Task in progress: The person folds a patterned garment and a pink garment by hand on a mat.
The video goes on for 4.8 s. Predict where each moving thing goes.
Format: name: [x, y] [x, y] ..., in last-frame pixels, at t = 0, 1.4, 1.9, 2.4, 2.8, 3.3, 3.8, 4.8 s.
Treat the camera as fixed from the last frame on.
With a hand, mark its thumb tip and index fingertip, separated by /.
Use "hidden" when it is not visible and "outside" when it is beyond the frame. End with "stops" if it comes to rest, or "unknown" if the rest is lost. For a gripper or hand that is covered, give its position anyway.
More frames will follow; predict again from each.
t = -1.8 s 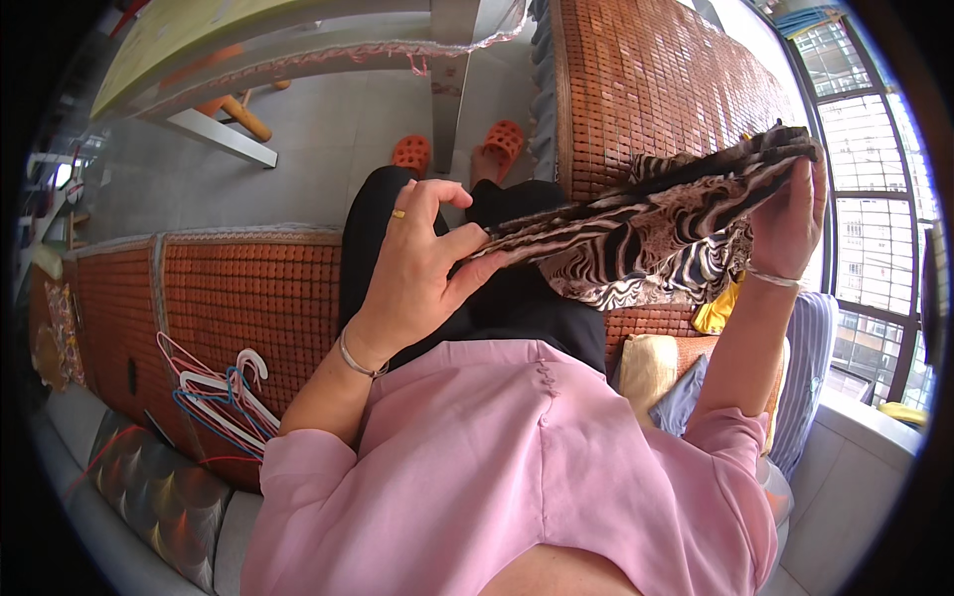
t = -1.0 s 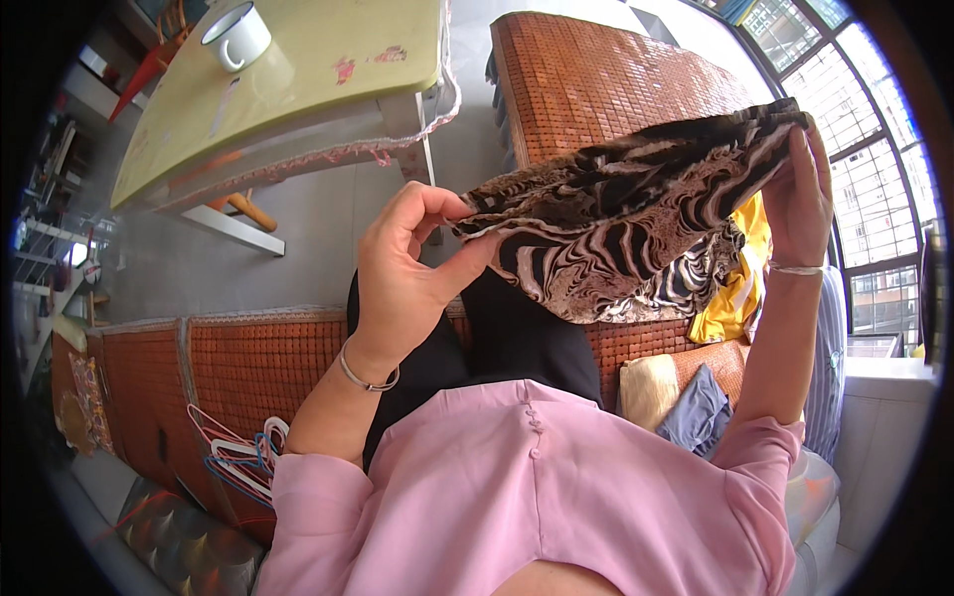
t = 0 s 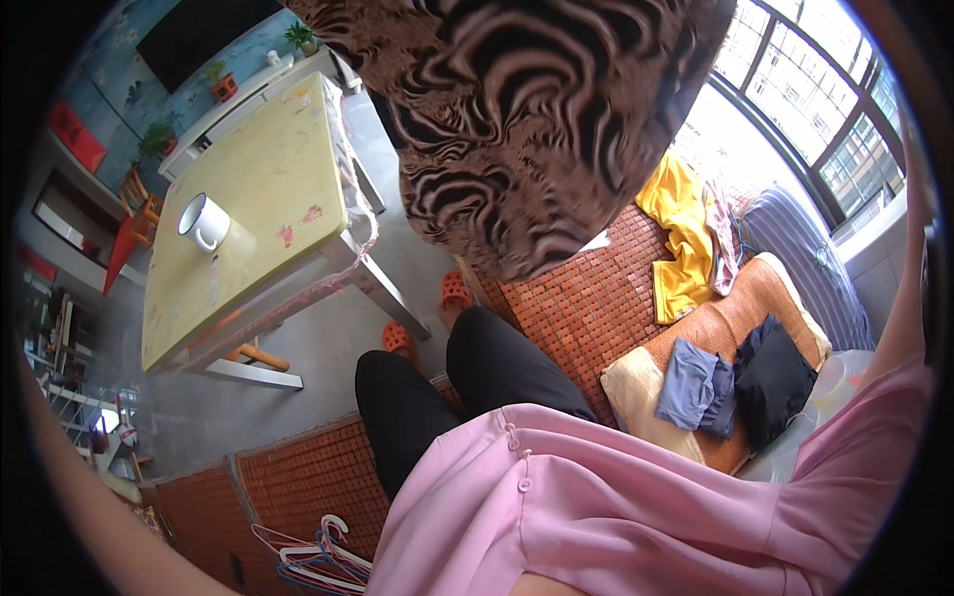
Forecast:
brown zebra-patterned garment with white ribbon: [529, 119] [516, 3] [557, 206] [575, 253] [573, 255] [572, 248] [560, 233] [556, 213]
left hand: outside outside [537, 316]/[544, 311] [563, 364]/[565, 365] [567, 373]/[567, 372] [592, 382]/[592, 381] [542, 273]/[538, 279] [499, 193]/[496, 199]
right hand: outside outside [654, 275]/[651, 276] [664, 329]/[657, 330] [650, 337]/[658, 331] [673, 322]/[676, 317] [606, 266]/[615, 269] [524, 245]/[531, 244]

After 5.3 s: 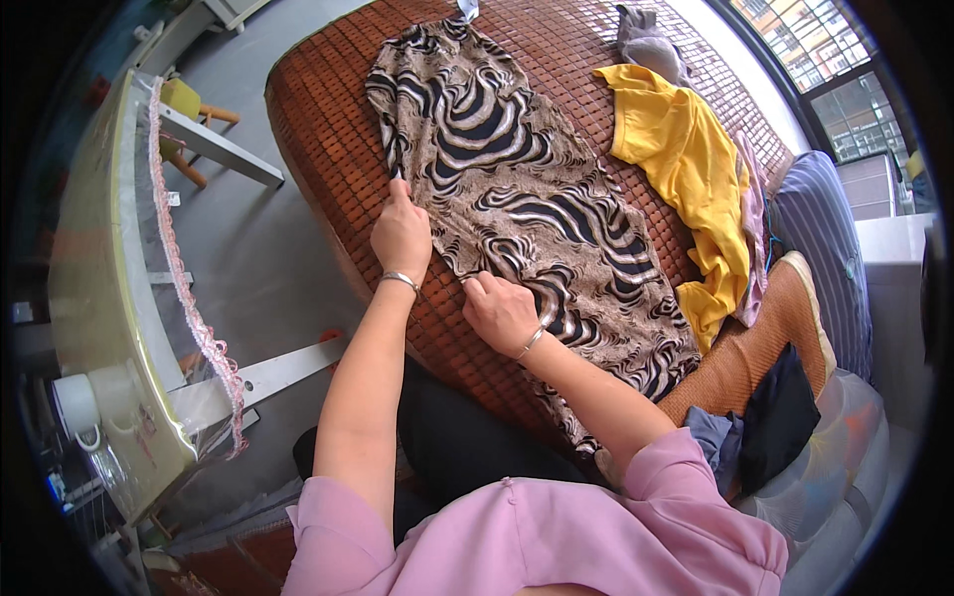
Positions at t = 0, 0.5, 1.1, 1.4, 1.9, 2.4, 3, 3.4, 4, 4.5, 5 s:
brown zebra-patterned garment with white ribbon: [525, 216] [505, 212] [492, 199] [492, 212] [523, 212] [532, 255] [532, 278] [551, 293] [550, 290] [560, 300] [566, 308]
left hand: [412, 204]/[406, 194] [389, 132]/[381, 141] [358, 108]/[350, 110] [371, 88]/[338, 94] [433, 118]/[438, 107] [476, 245]/[480, 212] [451, 430]/[452, 416] [546, 439]/[554, 423] [578, 424]/[575, 422] [570, 426]/[577, 419] [581, 434]/[586, 430]
right hand: [472, 299]/[476, 295] [467, 328]/[473, 323] [470, 330]/[473, 323] [532, 283]/[534, 239] [524, 292]/[529, 247] [554, 278]/[556, 262] [595, 236]/[600, 235] [660, 241]/[661, 242] [667, 338]/[688, 317] [692, 312]/[698, 305] [703, 318]/[703, 313]

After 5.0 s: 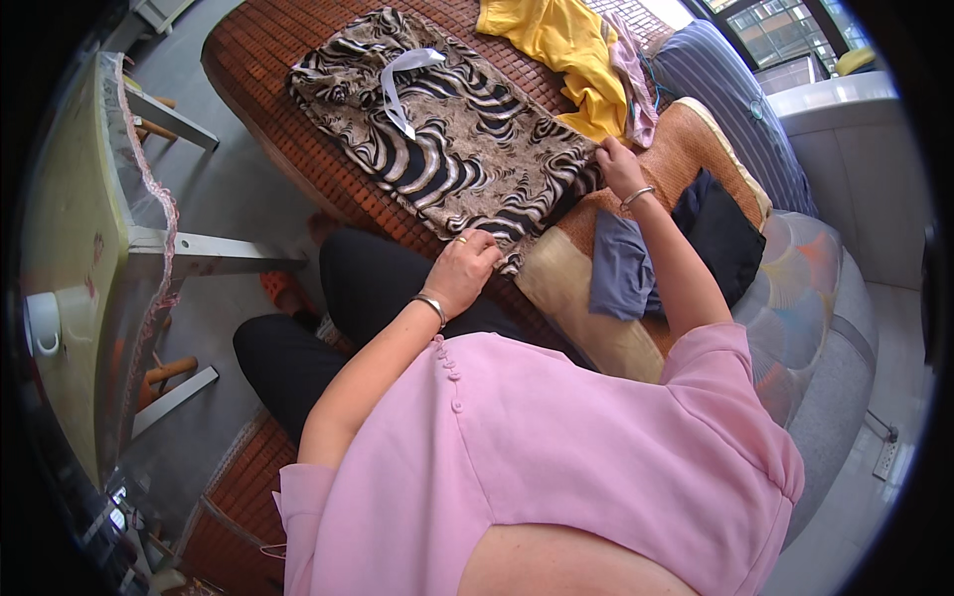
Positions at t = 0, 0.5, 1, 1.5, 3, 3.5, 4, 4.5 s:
brown zebra-patterned garment with white ribbon: [444, 137] [415, 116] [414, 117] [408, 122] [415, 129] [413, 142] stops
left hand: [491, 260]/[495, 255] [401, 173]/[408, 175] [405, 176]/[402, 189] [379, 169]/[378, 176] [301, 132]/[296, 116] [372, 178]/[369, 166] [435, 194]/[425, 188] [460, 217]/[450, 215]
right hand: [594, 149]/[597, 148] [547, 92]/[542, 100] [516, 106]/[526, 96] [496, 86]/[502, 86] [487, 141]/[486, 105] [494, 97]/[492, 88] [491, 90]/[489, 82] [504, 92]/[504, 88]

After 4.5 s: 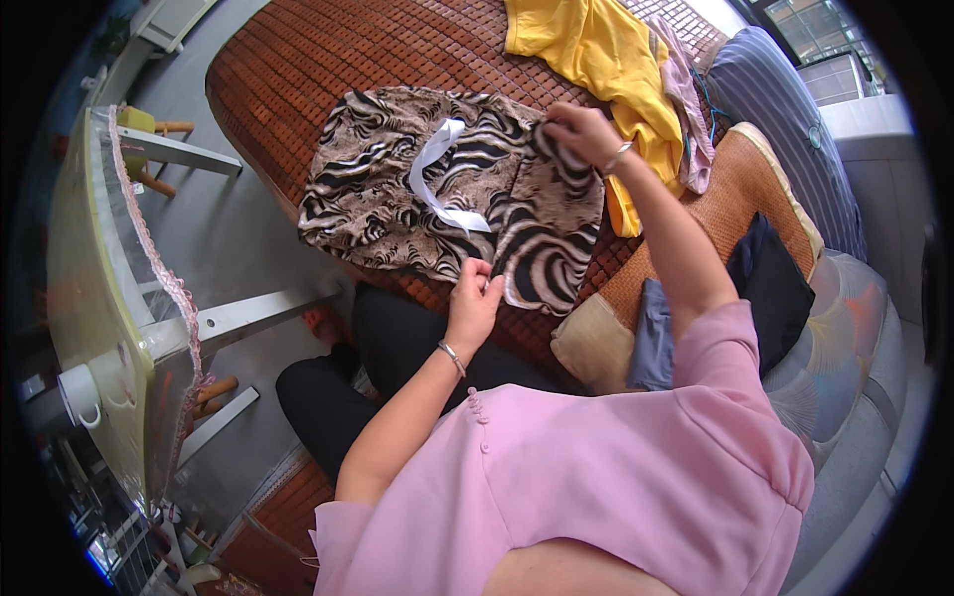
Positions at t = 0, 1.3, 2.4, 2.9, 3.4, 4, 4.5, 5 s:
left hand: [503, 278]/[492, 275] [359, 199]/[334, 188] [366, 258]/[355, 244] [360, 252]/[355, 244] [412, 263]/[407, 251] [394, 271]/[378, 260] [393, 264]/[363, 255] [376, 252]/[363, 241]
right hand: [549, 129]/[549, 123] [524, 173]/[532, 132] [497, 209]/[479, 170] [493, 236]/[494, 198] [538, 205]/[529, 174] [629, 154]/[646, 145] [425, 218]/[424, 175] [429, 248]/[429, 209]

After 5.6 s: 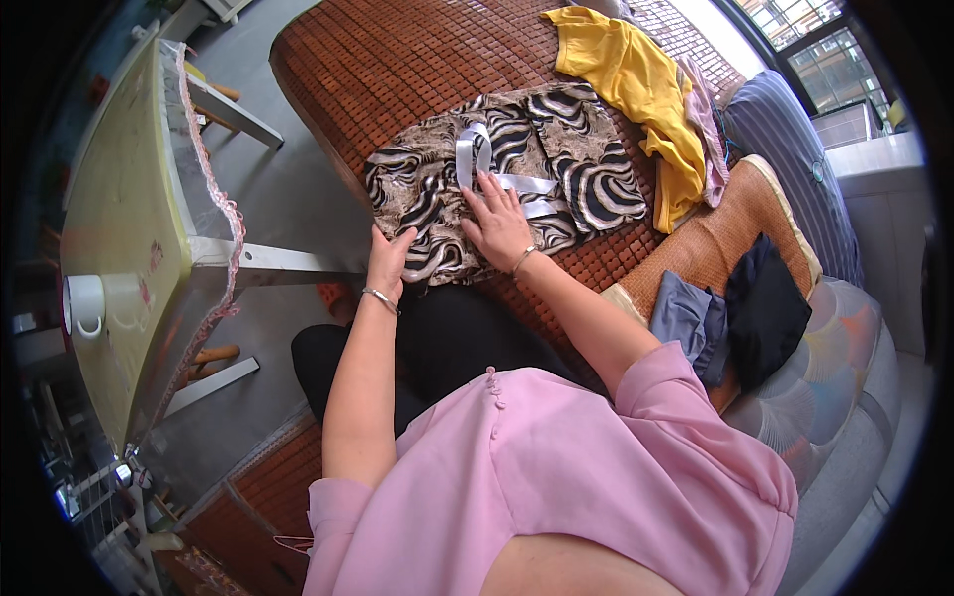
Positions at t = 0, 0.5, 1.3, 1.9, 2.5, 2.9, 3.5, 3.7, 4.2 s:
left hand: [416, 227]/[385, 209] [416, 230]/[382, 214] [501, 199]/[463, 161] [489, 190]/[462, 156] [476, 160]/[463, 148] [520, 189]/[510, 178] [500, 167]/[490, 166] [468, 151]/[464, 157] [327, 98]/[334, 93]
right hand: [468, 218]/[470, 182] [560, 190]/[575, 157] [551, 217]/[575, 192] [555, 217]/[578, 189] [564, 206]/[574, 195] [569, 203]/[573, 195] [582, 194]/[591, 187] [615, 190]/[612, 190] [652, 174]/[646, 171]

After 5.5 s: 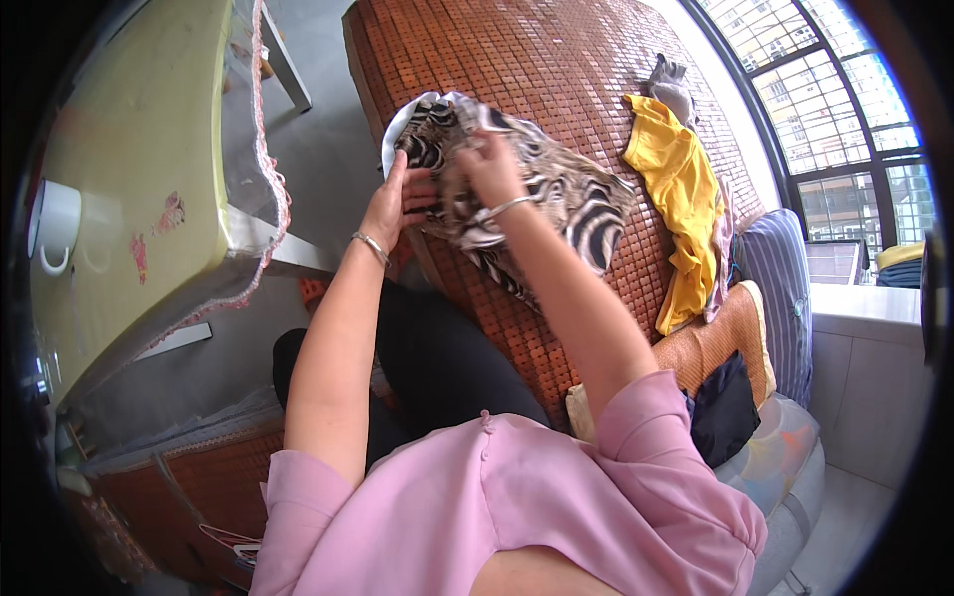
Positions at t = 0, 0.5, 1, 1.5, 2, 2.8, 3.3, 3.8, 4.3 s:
brown zebra-patterned garment with white ribbon: [522, 194] [502, 199] [504, 207] [507, 220] [515, 221] [511, 221] [511, 221] [509, 217] [534, 228]
left hand: [411, 152]/[438, 173] [423, 151]/[417, 145] [415, 166]/[389, 133] [417, 183]/[387, 160] [418, 176]/[407, 169] [393, 355]/[386, 342] [404, 236]/[373, 213] [424, 192]/[385, 180] [470, 197]/[462, 179]
right hand: [472, 154]/[484, 139] [548, 237]/[557, 211] [541, 243]/[556, 214] [548, 255]/[562, 224] [551, 256]/[565, 226] [556, 247]/[569, 218] [539, 295]/[541, 272] [493, 256]/[492, 236] [521, 231]/[505, 226]

